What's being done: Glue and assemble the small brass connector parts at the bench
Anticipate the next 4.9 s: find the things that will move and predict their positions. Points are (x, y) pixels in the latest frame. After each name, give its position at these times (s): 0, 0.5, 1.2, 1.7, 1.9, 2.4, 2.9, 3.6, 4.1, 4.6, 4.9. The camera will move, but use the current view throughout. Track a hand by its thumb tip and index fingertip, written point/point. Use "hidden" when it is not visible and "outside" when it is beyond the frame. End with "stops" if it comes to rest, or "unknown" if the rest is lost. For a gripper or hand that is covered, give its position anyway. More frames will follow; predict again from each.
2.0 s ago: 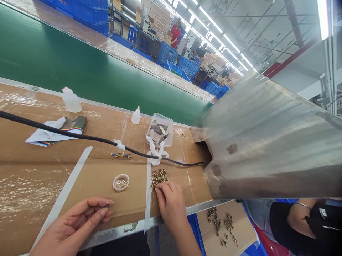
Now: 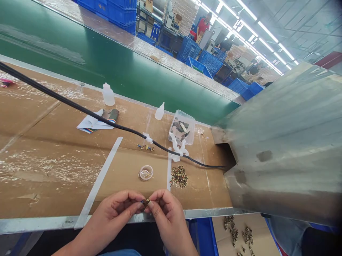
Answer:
left hand: (141, 204)/(145, 203) (142, 205)/(145, 204) (142, 205)/(146, 206) (141, 206)/(145, 209) (141, 206)/(145, 209) (143, 202)/(147, 204) (140, 204)/(145, 210) (141, 205)/(144, 215) stops

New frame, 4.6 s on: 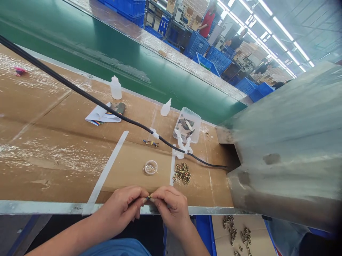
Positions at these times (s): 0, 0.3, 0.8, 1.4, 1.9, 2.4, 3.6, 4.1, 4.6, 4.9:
small blue connector body: (148, 198) (147, 198) (148, 197) (148, 199) (148, 198) (148, 199) (147, 199) (148, 199) (137, 170) (135, 150)
small brass connector cap: (150, 196) (150, 197) (150, 196) (151, 198) (151, 198) (151, 198) (151, 198) (151, 198) (141, 170) (140, 150)
left hand: (145, 198)/(146, 209) (146, 198)/(147, 208) (146, 198)/(147, 207) (146, 200)/(148, 208) (144, 200)/(151, 202) (143, 200)/(150, 199) (144, 203)/(149, 205) (145, 202)/(149, 206) (138, 174)/(138, 175) (136, 151)/(136, 154)
right hand: (156, 198)/(149, 201) (156, 198)/(149, 201) (154, 198)/(150, 200) (157, 199)/(150, 202) (156, 200)/(152, 200) (155, 201)/(153, 203) (153, 198)/(151, 205) (154, 199)/(151, 205) (169, 194)/(165, 193) (177, 192)/(173, 191)

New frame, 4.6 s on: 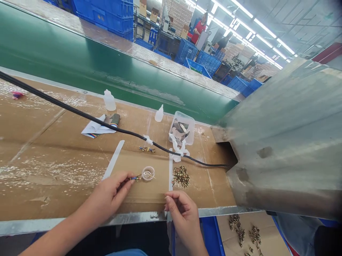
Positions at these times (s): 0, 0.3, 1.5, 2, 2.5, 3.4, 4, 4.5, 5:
small blue connector body: (134, 178) (132, 158) hidden hidden hidden hidden hidden hidden hidden
small brass connector cap: (139, 177) (136, 158) hidden hidden hidden hidden hidden hidden hidden
small blue connector body: hidden hidden hidden hidden hidden (147, 206) (144, 201) (140, 200) (136, 184)
left hand: (135, 181)/(136, 183) (133, 160)/(133, 162) (134, 187)/(136, 185) (134, 188)/(135, 184) (140, 205)/(140, 196) (149, 206)/(149, 210) (143, 200)/(144, 203) (140, 199)/(141, 202) (137, 185)/(138, 186)
right hand: (168, 198)/(164, 199) (176, 196)/(172, 196) unknown

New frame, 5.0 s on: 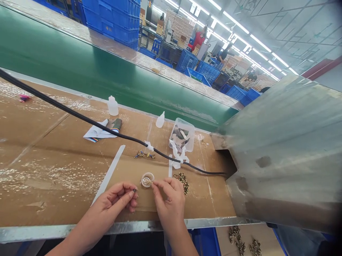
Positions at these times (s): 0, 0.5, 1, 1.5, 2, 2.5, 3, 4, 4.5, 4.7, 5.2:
wooden toothpick: (150, 182) (151, 181) (147, 192) (146, 193) (145, 192) (150, 182) (147, 195) (146, 194) (144, 195) (145, 194) (151, 182)
right hand: (156, 185)/(152, 183) (156, 183)/(154, 184) (162, 190)/(158, 194) (157, 192)/(155, 195) (157, 191)/(155, 195) (156, 184)/(153, 185) (161, 193)/(158, 199) (160, 193)/(156, 199) (156, 197)/(153, 201) (159, 195)/(156, 198) (157, 181)/(154, 184)

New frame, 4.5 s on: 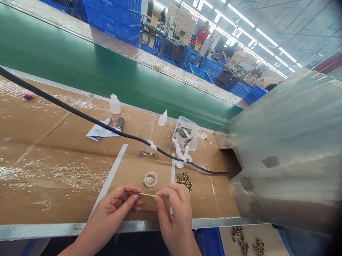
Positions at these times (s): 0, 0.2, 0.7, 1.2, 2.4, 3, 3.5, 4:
wooden toothpick: (148, 195) (149, 194) (154, 181) (153, 189) (147, 194) (157, 182) (155, 180) (146, 192)
right hand: (159, 197)/(157, 202) (163, 196)/(159, 199) (160, 181)/(157, 184) (167, 188)/(164, 194) (157, 196)/(155, 200) (166, 185)/(163, 189) (163, 182)/(161, 184) (158, 192)/(155, 197)

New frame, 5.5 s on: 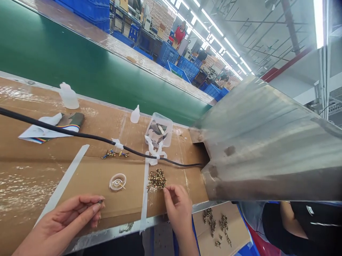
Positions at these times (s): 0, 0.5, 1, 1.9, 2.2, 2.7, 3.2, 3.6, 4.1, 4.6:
small blue connector body: hidden (107, 207) (109, 209) (112, 210) (112, 212) (112, 215) (113, 216) (112, 219) stops
small brass connector cap: hidden (148, 187) (146, 190) (141, 195) (124, 207) (117, 213) (116, 215) (115, 218) stops
right hand: (166, 190)/(164, 192) (154, 190)/(147, 189) (153, 194)/(147, 193) (141, 197)/(141, 197) (124, 208)/(125, 208) (121, 214)/(119, 217) (122, 216)/(118, 220) (120, 218)/(116, 222) stops

